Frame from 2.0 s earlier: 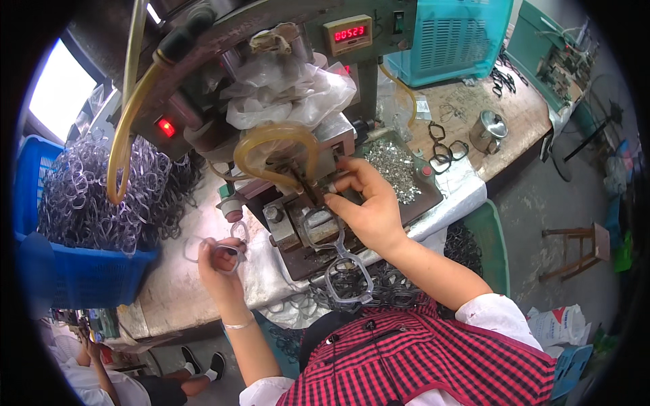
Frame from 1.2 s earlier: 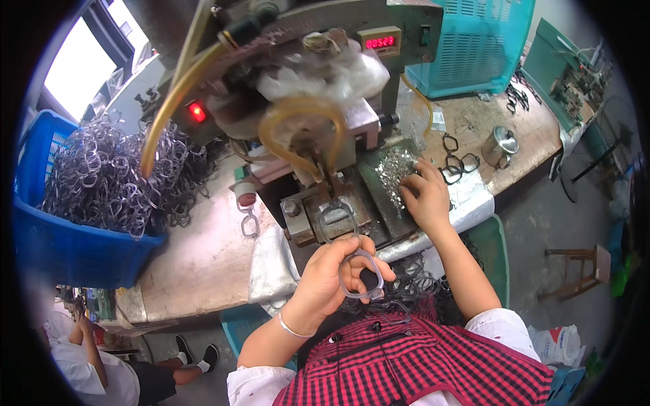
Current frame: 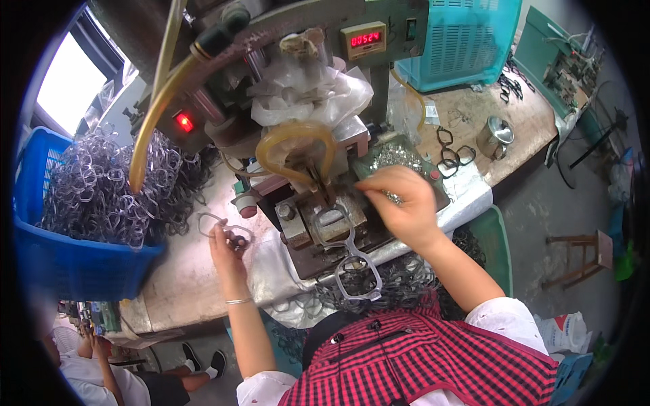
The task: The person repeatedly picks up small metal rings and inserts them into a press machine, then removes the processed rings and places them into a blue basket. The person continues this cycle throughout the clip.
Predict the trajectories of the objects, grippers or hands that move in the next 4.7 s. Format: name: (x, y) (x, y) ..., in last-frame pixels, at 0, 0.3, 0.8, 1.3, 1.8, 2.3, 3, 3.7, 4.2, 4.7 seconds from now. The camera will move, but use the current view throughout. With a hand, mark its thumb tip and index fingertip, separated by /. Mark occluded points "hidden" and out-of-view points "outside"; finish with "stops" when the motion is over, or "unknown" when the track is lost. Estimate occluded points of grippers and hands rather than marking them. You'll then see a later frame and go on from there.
translucent gray eyeglass frame: (225, 229) (225, 240) (346, 254) (350, 253) (350, 253) (350, 253) hidden hidden hidden hidden
bunch of translucent eyeglass frames: hidden hidden hidden (159, 187) (155, 170) (210, 202) (210, 218) stops
translucent gray eyeglass frame: hidden hidden hidden hidden hidden hidden (212, 263) (212, 263) (226, 262) (250, 242)
left hand: (219, 228)/(223, 222) (218, 248)/(218, 230) (346, 265)/(359, 251) (317, 253)/(318, 240) (167, 158)/(157, 167) (227, 202)/(221, 195) (350, 239)/(381, 248) (237, 271)/(230, 260) (227, 275)/(227, 263) (243, 242)/(243, 233)
right hand: (373, 194)/(369, 183) (336, 201)/(342, 163) (391, 187)/(392, 172) (409, 181)/(411, 176) (404, 179)/(404, 175) (345, 198)/(348, 174) (393, 186)/(394, 173) (413, 172)/(411, 166) (408, 194)/(408, 188) (341, 199)/(345, 169)

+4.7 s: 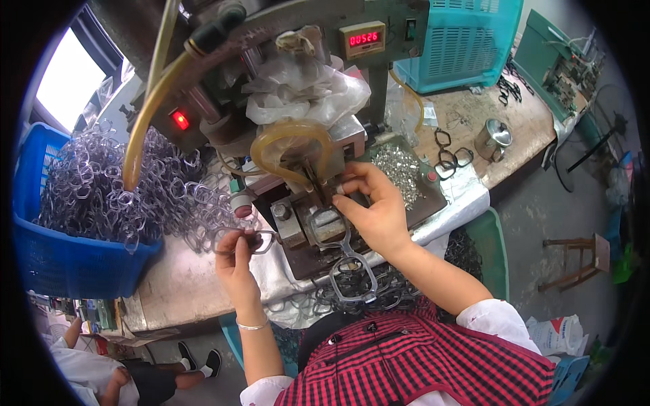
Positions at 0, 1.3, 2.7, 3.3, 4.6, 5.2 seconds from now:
translucent gray eyeglass frame: (245, 242) (353, 251) hidden hidden hidden hidden
translucent gray eyeglass frame: hidden hidden (319, 266) (344, 254) (344, 263) hidden
translucent gray eyeglass frame: hidden hidden hidden hidden (227, 239) (345, 254)
left hand: (238, 242)/(238, 233) (234, 247)/(225, 236) (307, 258)/(309, 247) (343, 264)/(348, 253) (206, 230)/(214, 234) (345, 266)/(353, 254)
right hand: (337, 199)/(341, 168) (397, 177)/(402, 174) (362, 191)/(359, 169) (395, 181)/(397, 177) (327, 201)/(330, 167) (395, 190)/(396, 180)

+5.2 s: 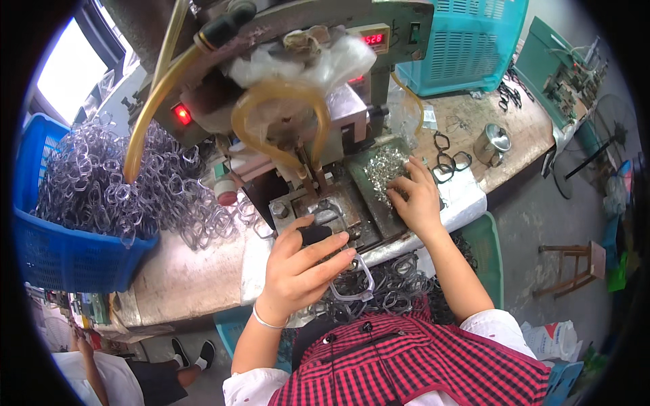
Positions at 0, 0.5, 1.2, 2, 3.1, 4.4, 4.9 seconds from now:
translucent gray eyeglass frame: hidden hidden (235, 228) (346, 286) (340, 250) hidden hidden
translucent gray eyeglass frame: hidden hidden hidden hidden (212, 211) (328, 282) (342, 253)
left hand: (343, 265)/(351, 254) (241, 244)/(227, 233) (230, 222)/(237, 215) (337, 241)/(348, 257) (223, 221)/(215, 215) (328, 251)/(351, 268) (341, 232)/(366, 253)
right hand: (394, 193)/(395, 183) (406, 184)/(403, 179) (365, 201)/(362, 193) (374, 185)/(372, 171) (392, 183)/(392, 178) (400, 192)/(402, 182) (397, 179)/(397, 173)

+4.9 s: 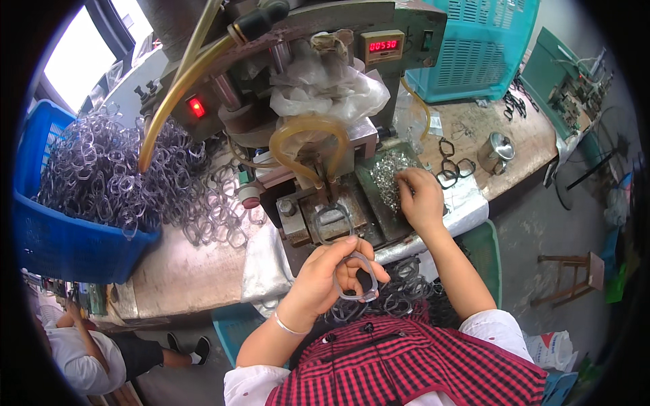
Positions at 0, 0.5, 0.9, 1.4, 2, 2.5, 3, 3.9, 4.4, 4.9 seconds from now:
translucent gray eyeglass frame: hidden (213, 223) (226, 220) (216, 252) (346, 254) (349, 254) (349, 254) hidden hidden hidden
translucent gray eyeglass frame: hidden hidden hidden hidden (256, 212) (256, 212) (257, 213) (338, 257) (344, 256) (350, 253)
left hand: (346, 232)/(371, 255) (219, 225)/(223, 212) (219, 215)/(224, 207) (197, 267)/(200, 250) (348, 263)/(356, 254) (346, 327)/(343, 292) (258, 215)/(259, 216) (372, 294)/(356, 300) (384, 278)/(371, 278) (218, 232)/(216, 221)
right hand: (402, 183)/(403, 177) (400, 189)/(398, 184) (387, 203)/(386, 198) (334, 201)/(341, 167) (397, 190)/(398, 185) (403, 193)/(406, 187) (405, 198)/(403, 191) (371, 198)/(369, 178) (398, 191)/(404, 181) (399, 183)/(400, 178)

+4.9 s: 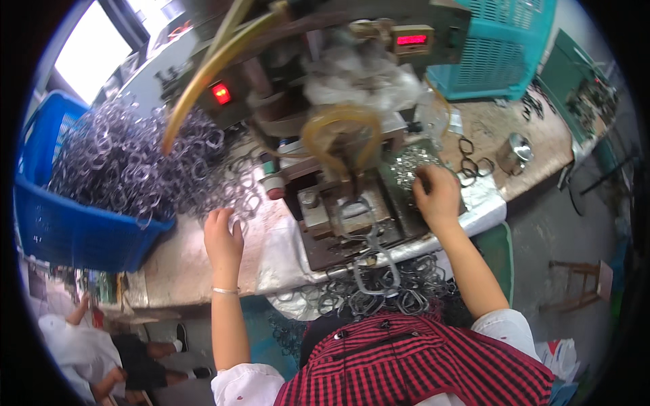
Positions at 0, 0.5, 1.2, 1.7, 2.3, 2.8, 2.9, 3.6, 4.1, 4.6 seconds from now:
translucent gray eyeglass frame: hidden (230, 219) (306, 215) (371, 249) (368, 247) (363, 246) (363, 246) hidden hidden hidden
translucent gray eyeglass frame: hidden hidden (238, 212) hidden hidden (373, 255) (375, 298) (365, 291) (365, 245) (370, 246)
left hand: (235, 224)/(233, 213) (247, 228)/(238, 228) (239, 208)/(235, 178) (372, 257)/(390, 250) (370, 260)/(377, 242) (395, 261)/(382, 253) (392, 278)/(392, 285) (379, 293)/(396, 310) (362, 228)/(388, 248) (354, 269)/(372, 277)
right hand: (418, 179)/(420, 175) (425, 185)/(424, 177) (355, 196)/(360, 159) (423, 190)/(425, 183) (416, 179)/(415, 172) (413, 173)/(412, 168) (427, 185)/(427, 179) (353, 194)/(359, 158) (419, 190)/(422, 179) (418, 173)/(416, 168)

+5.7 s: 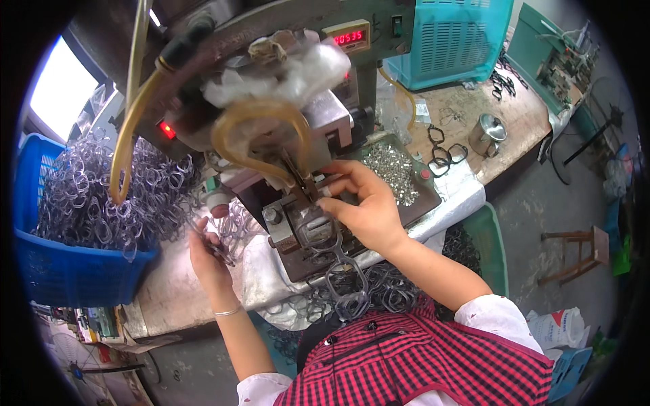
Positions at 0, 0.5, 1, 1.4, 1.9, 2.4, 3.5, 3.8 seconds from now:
translucent gray eyeglass frame: (218, 242) (337, 263) (343, 254) (335, 255) (335, 255) hidden hidden hidden
translucent gray eyeglass frame: hidden (220, 245) (220, 245) (220, 245) (223, 232) (214, 235) (339, 255) (339, 255)
left hand: (193, 229)/(204, 218) (334, 241)/(360, 256) (331, 261)/(365, 284) (214, 237)/(206, 233) (220, 241)/(215, 237) (190, 240)/(196, 231) (206, 238)/(187, 229) (216, 241)/(209, 234)
right hand: (322, 204)/(323, 171) (377, 187)/(376, 173) (387, 175)/(386, 169) (380, 179)/(379, 173) (350, 200)/(346, 185) (317, 205)/(318, 168) (392, 182)/(391, 177) (395, 187)/(393, 181)

